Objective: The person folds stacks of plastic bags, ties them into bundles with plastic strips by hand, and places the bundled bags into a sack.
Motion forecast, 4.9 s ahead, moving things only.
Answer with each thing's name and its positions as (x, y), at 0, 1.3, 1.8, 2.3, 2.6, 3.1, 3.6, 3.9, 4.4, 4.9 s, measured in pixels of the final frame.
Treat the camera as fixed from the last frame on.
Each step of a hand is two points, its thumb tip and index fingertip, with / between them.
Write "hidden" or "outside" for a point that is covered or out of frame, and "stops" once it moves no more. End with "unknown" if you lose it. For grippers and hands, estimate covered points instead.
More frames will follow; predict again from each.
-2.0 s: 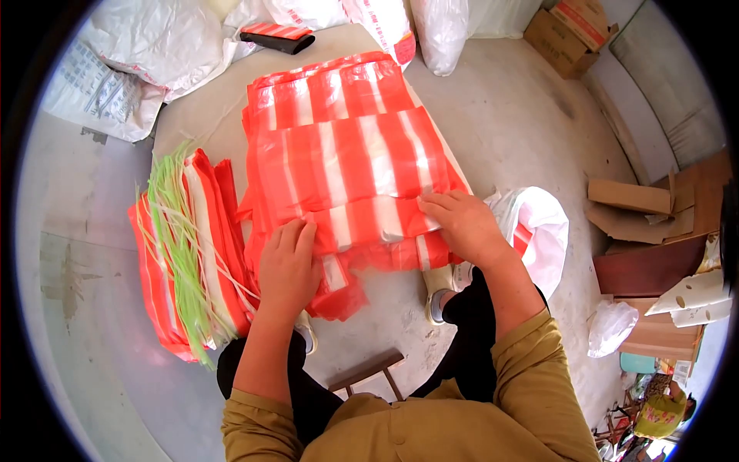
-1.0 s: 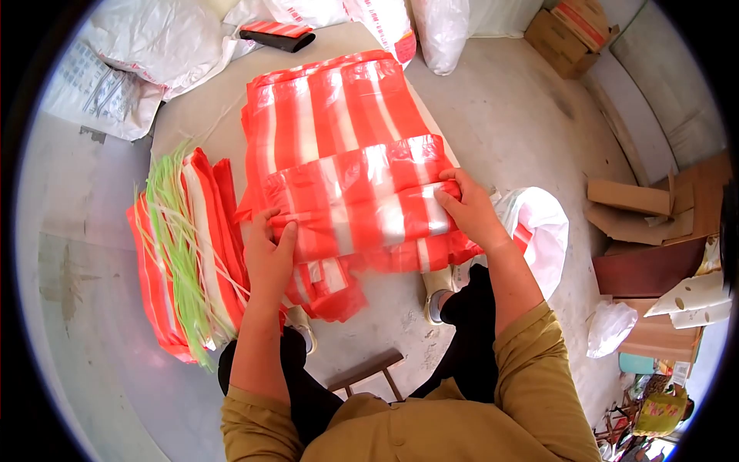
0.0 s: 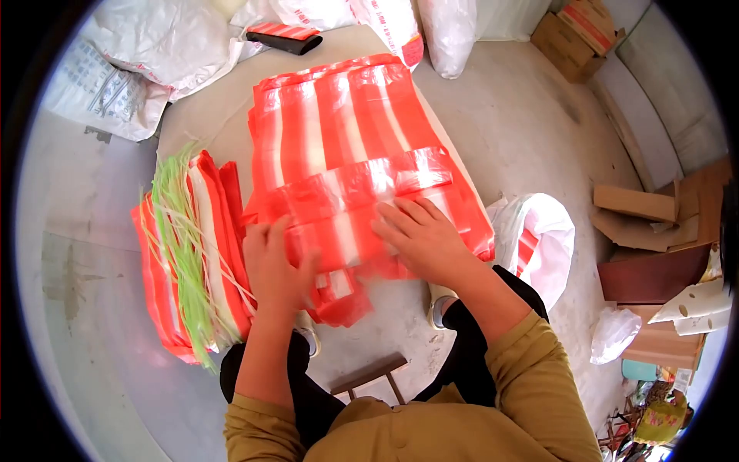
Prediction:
red-and-white striped plastic bag bundle: (356, 214) (366, 234) (359, 222) (358, 224) (358, 223) (355, 225) (335, 203) (176, 254) (175, 275) (299, 236)
pale plastic tying strip: hidden hidden hidden hidden hidden hidden hidden hidden (234, 274) (234, 257)
left hand: (310, 250)/(292, 224) (302, 275)/(306, 250) (283, 233)/(275, 212) (343, 258)/(350, 224) (338, 243)/(346, 209) (333, 235)/(340, 208) (298, 244)/(295, 222) (193, 274)/(184, 244) (190, 302)/(184, 266) (308, 274)/(308, 233)
right hand: (397, 247)/(378, 224) (443, 241)/(434, 226) (437, 190)/(439, 173) (383, 243)/(366, 215) (381, 238)/(362, 208) (392, 235)/(368, 207) (430, 177)/(437, 140) (302, 300)/(285, 293) (279, 301)/(268, 296) (343, 252)/(330, 243)

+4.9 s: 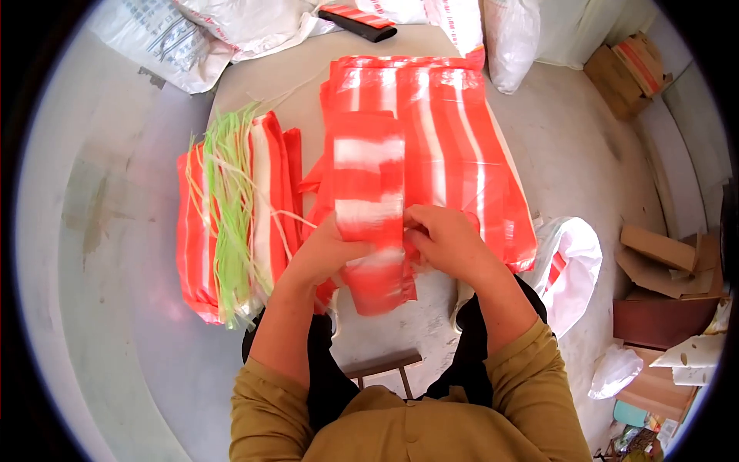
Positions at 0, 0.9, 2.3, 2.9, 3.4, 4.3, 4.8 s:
red-and-white striped plastic bag bundle: (371, 210) (396, 197) (396, 212) (394, 228) (388, 201) (379, 200) (379, 201)
pale plastic tying strip: (298, 218) (353, 220) (386, 212) (391, 221) (388, 201) (369, 200) (406, 200)
left hand: (375, 248)/(378, 209) (366, 226)/(355, 202) (380, 220)/(381, 217) (373, 222)/(374, 221) (343, 188)/(341, 193) (366, 200)/(365, 204) (365, 208)/(366, 181)
right hand: (411, 233)/(399, 223) (390, 225)/(371, 206) (398, 222)/(392, 209) (413, 222)/(410, 221) (427, 210)/(424, 221) (388, 204)/(392, 210) (389, 205)/(386, 209)

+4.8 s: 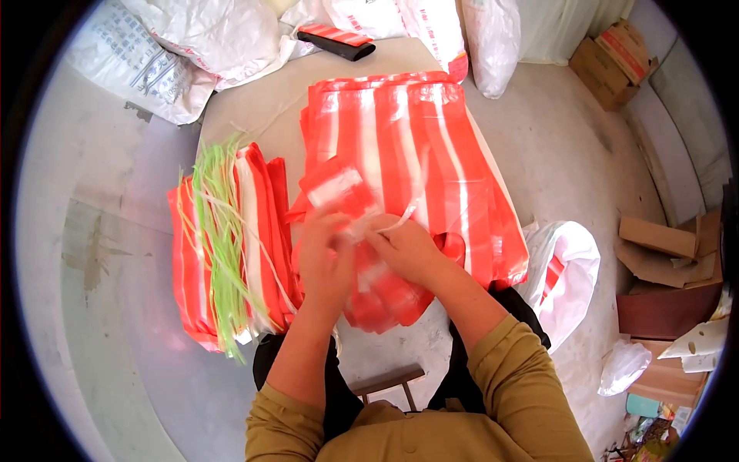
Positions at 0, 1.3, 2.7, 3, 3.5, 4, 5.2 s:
red-and-white striped plastic bag bundle: (360, 231) (359, 238) (356, 264) (343, 248) (352, 266) (343, 276) (567, 284)
pale plastic tying strip: (387, 228) (367, 234) (359, 251) (356, 255) (358, 274) (349, 292) hidden
left hand: (346, 239)/(344, 213) (360, 242)/(359, 236) (344, 256)/(342, 230) (334, 249)/(332, 223) (315, 238)/(326, 222) (303, 246)/(315, 232) (313, 247)/(320, 226)
right hand: (371, 233)/(369, 236) (373, 238)/(367, 225) (385, 265)/(384, 234) (368, 293)/(371, 240) (375, 298)/(372, 270) (364, 277)/(371, 284) (556, 303)/(565, 292)

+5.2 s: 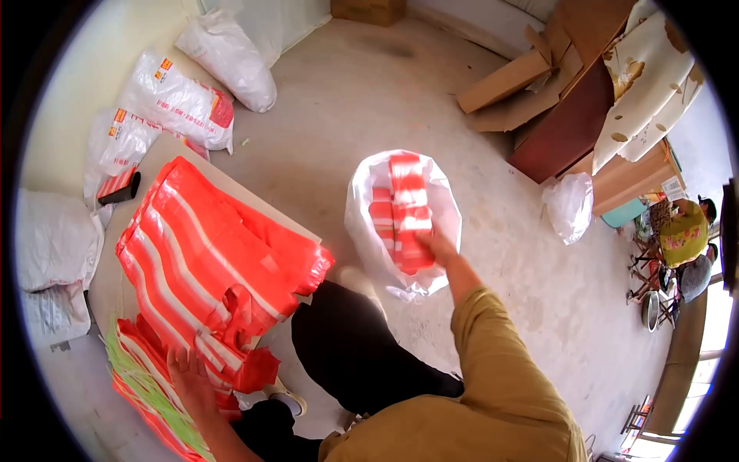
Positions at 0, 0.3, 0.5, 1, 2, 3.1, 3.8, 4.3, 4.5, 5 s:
red-and-white striped plastic bag bundle: (410, 211) (406, 226) (405, 217) (402, 231) (394, 208) stops
left hand: (170, 366)/(170, 347) (169, 368)/(170, 348) (171, 368)/(178, 349) (169, 382)/(180, 363) (202, 370)/(185, 356) (186, 358)/(174, 352) (190, 355)/(177, 350) (182, 347)/(179, 340) (179, 346)/(175, 339) (174, 357)/(167, 347)
right hand: (415, 235)/(422, 215) (410, 262)/(417, 241) (401, 258)/(395, 239) (398, 225)/(397, 208) (260, 300)/(240, 298) (218, 339)/(187, 335) (198, 308)/(177, 307) (198, 313)/(173, 310) (194, 323)/(170, 324) (196, 336)/(171, 351)

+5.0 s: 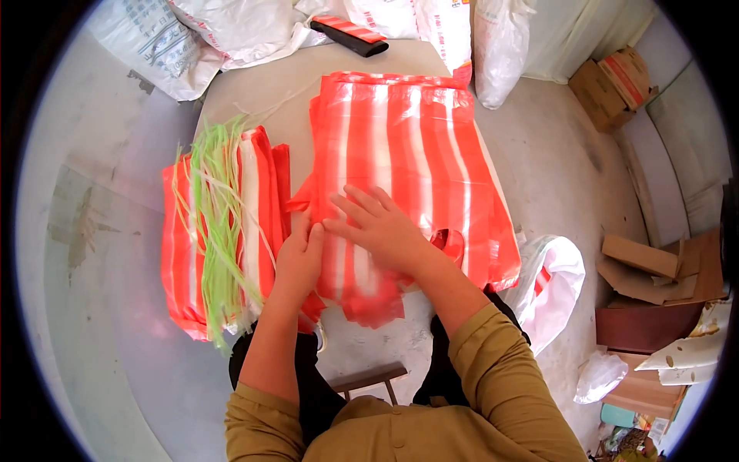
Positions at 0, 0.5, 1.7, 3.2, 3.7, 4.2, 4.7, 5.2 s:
batch of red-and-white striped plastic bags: (395, 182) (432, 143) (380, 194) (441, 133) (438, 133) (433, 134) stops
plain red plastic bag: hidden hidden hidden (360, 193) (355, 208) (358, 196) (342, 192) (341, 188)
left hand: (320, 227)/(309, 208) (297, 208)/(305, 195) (303, 213)/(320, 202) (362, 227)/(364, 214) (402, 275)/(394, 251) (393, 228)/(384, 211) (357, 205)/(335, 178) (353, 202)/(337, 179)
right hand: (368, 235)/(330, 221) (437, 185)/(429, 170) (384, 194)/(374, 183) (479, 125)/(470, 114) (473, 125)/(460, 118) (469, 127)/(462, 119) (472, 128)/(451, 124) (467, 131)/(459, 122)

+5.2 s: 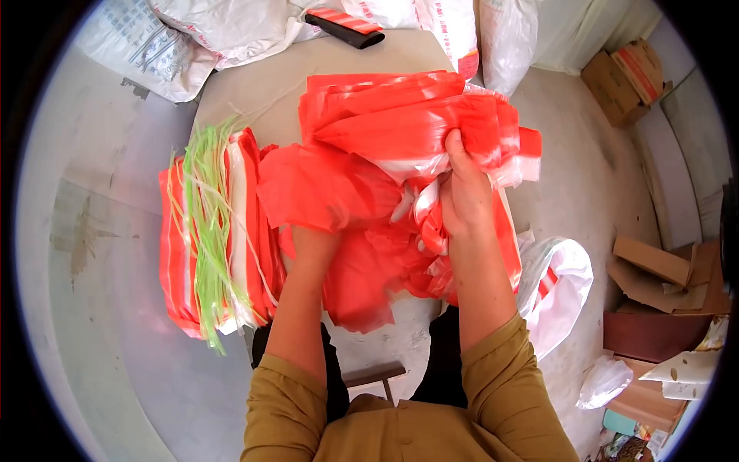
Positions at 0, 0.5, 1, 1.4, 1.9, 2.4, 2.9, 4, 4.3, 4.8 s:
batch of red-and-white striped plastic bags: (424, 131) (425, 132) (425, 129) (425, 128) (429, 125) (430, 127) (432, 126) (422, 143) stops
plain red plastic bag: (327, 191) (328, 197) (338, 202) (340, 203) (344, 200) (338, 195) (344, 205) (347, 234) (352, 240) (352, 243)
left hand: (339, 205)/(323, 181) (329, 210)/(309, 181) (347, 244)/(344, 229) (370, 230)/(374, 221) (365, 216)/(365, 208) (370, 218)/(365, 197) (384, 226)/(382, 212) (419, 303)/(397, 257) (402, 328)/(413, 308) (336, 245)/(317, 219)
right hand: (452, 129)/(448, 119) (452, 127)/(444, 117) (450, 125)/(444, 115) (451, 123)/(444, 112) (454, 121)/(450, 110) (457, 122)/(446, 112) (461, 120)/(445, 115) (436, 145)/(423, 145) (426, 147)/(427, 138) (431, 142)/(426, 135)

